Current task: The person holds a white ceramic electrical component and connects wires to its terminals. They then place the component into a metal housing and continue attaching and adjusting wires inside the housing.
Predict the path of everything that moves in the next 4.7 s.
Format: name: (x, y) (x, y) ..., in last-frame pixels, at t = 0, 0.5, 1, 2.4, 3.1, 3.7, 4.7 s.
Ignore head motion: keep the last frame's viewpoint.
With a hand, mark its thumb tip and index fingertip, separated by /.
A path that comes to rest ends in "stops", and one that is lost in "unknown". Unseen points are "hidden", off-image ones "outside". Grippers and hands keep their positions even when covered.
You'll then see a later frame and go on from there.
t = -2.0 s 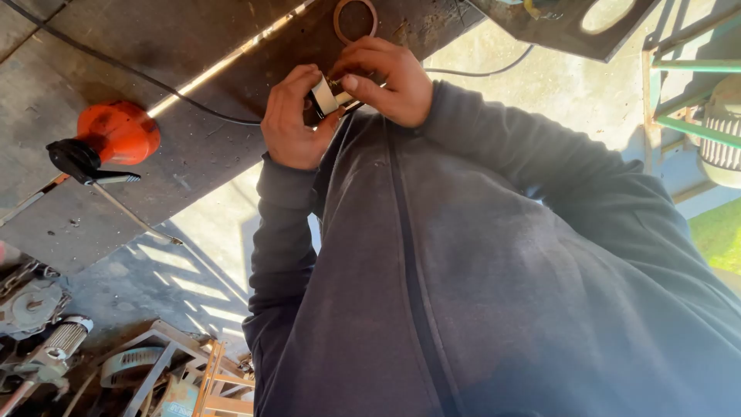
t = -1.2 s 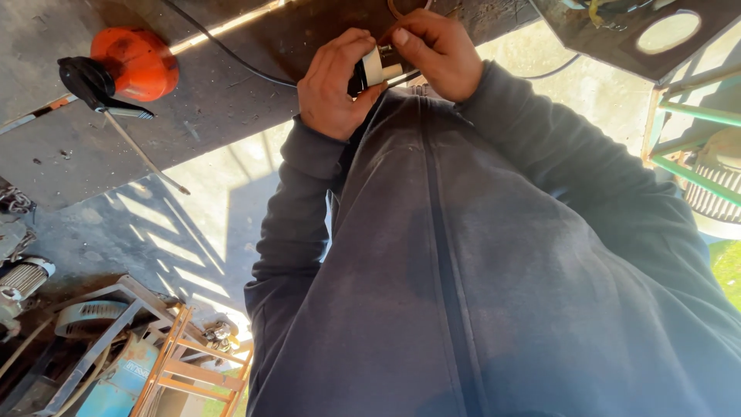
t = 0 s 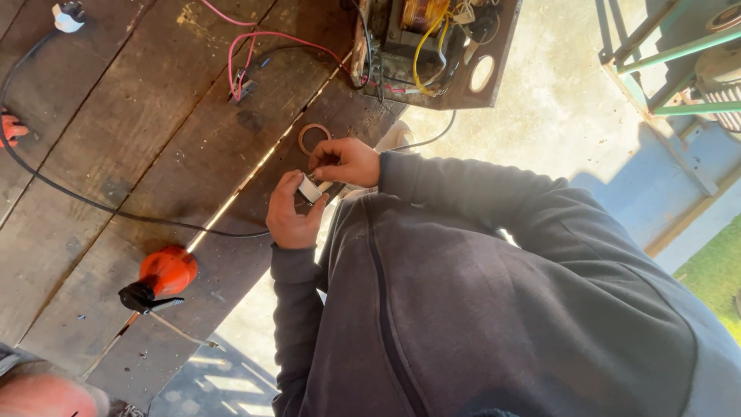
right hand: (313, 173)/(315, 171) (317, 171)/(313, 167) (330, 168)/(333, 168) (333, 165)/(335, 159) (338, 175)/(329, 166) (331, 172)/(329, 165) (342, 185)/(329, 171)

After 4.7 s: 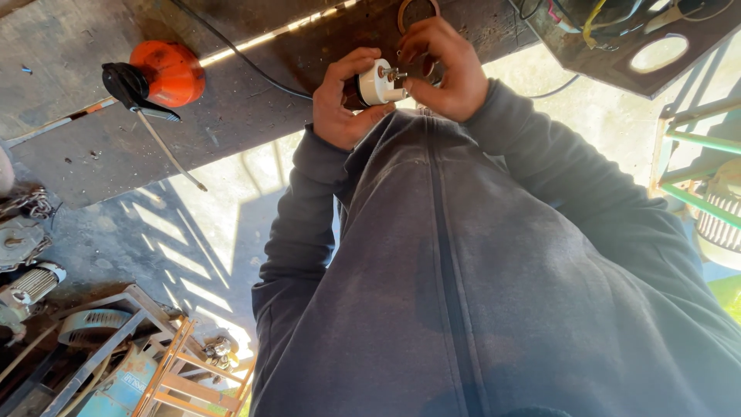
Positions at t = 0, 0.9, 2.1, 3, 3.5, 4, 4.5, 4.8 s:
left hand: (392, 107)/(368, 59) (395, 102)/(377, 58) (399, 99)/(379, 57) (395, 97)/(379, 55) (395, 96)/(381, 56) (396, 99)/(382, 59) (388, 100)/(369, 58) (388, 114)/(358, 71)
right hand: (414, 83)/(407, 58) (422, 97)/(405, 49) (427, 90)/(411, 43) (434, 94)/(412, 56) (434, 90)/(412, 55) (434, 85)/(411, 48) (403, 69)/(404, 68) (397, 97)/(393, 79)

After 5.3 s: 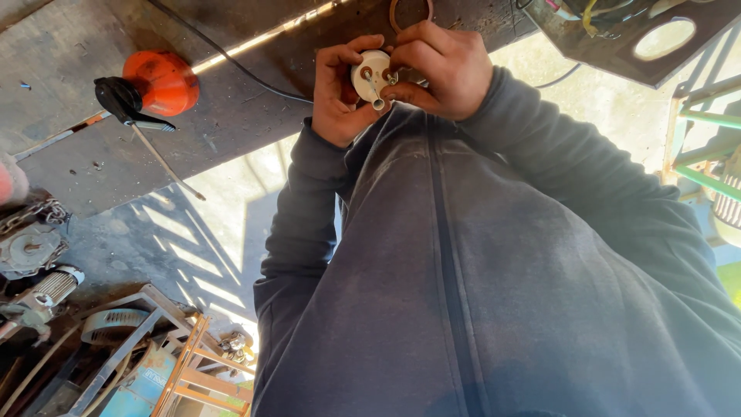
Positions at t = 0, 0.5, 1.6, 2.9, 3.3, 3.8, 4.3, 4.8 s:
white round gauge with terminals: (372, 76) (374, 76) (380, 74) (376, 65) (370, 69) (435, 70) (539, 76) (494, 40)
left hand: (388, 102)/(357, 60) (387, 103)/(362, 56) (387, 99)/(368, 56) (388, 96)/(370, 44) (379, 92)/(362, 34) (434, 106)/(447, 37) (435, 60)/(449, 9) (442, 6)/outside
right hand: (387, 91)/(398, 54) (409, 83)/(393, 60) (429, 39)/(422, 25) (425, 49)/(426, 28) (456, 49)/(455, 27) (467, 97)/(437, 45) (515, 105)/(557, 51) (472, 68)/(520, 19)

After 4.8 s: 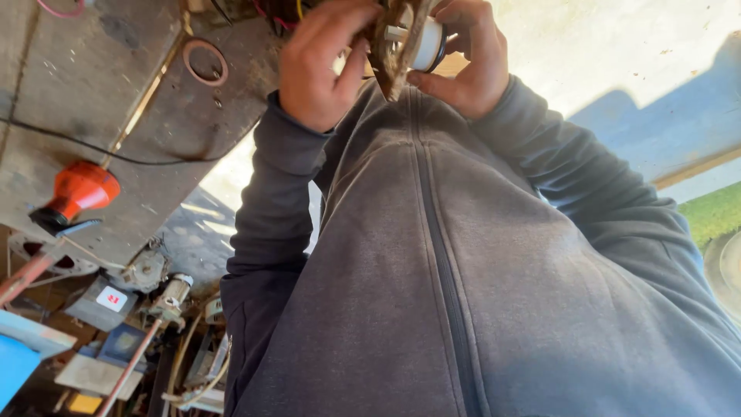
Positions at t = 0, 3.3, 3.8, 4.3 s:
white round gauge with terminals: (424, 44) (398, 54) (393, 58) (383, 57)
left hand: (351, 33)/outside (402, 94)/(406, 39) unknown
right hand: (412, 76)/(442, 17) (386, 88)/(418, 40) (407, 69)/(413, 46) (405, 82)/(412, 43)

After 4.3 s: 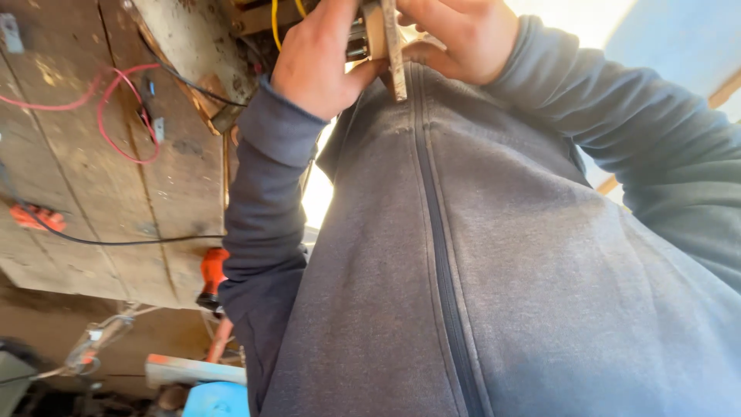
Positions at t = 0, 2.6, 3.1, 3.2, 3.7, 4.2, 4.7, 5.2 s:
white round gauge with terminals: (375, 30) (426, 23) (452, 4) (454, 1) (431, 10) (424, 7) (429, 7) (417, 12)
right hand: (410, 49)/(401, 3) (432, 32)/(425, 31) (448, 28)/(438, 23) (449, 19)/(448, 13) (445, 39)/outside (429, 30)/outside (431, 61)/outside (469, 55)/(479, 4)

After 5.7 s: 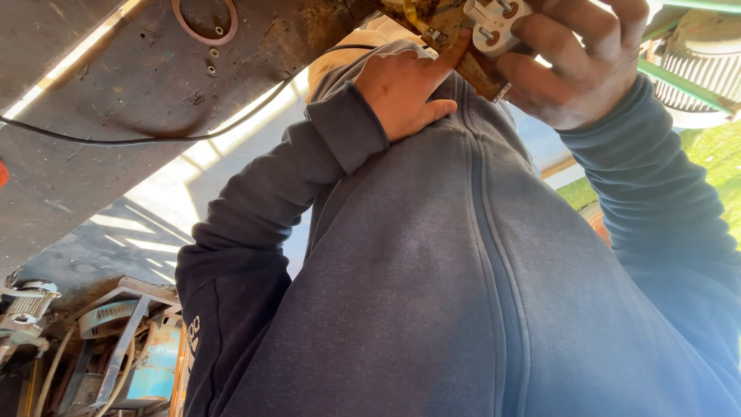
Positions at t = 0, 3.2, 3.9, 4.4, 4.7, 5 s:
white round gauge with terminals: (499, 23) outside outside outside (376, 5) outside
left hand: (454, 107)/(464, 29) outside (375, 15)/outside outside (370, 12)/outside (389, 24)/outside
right hand: (507, 60)/(521, 61) (454, 28)/outside (448, 17)/outside (434, 27)/outside (421, 38)/outside (412, 35)/outside

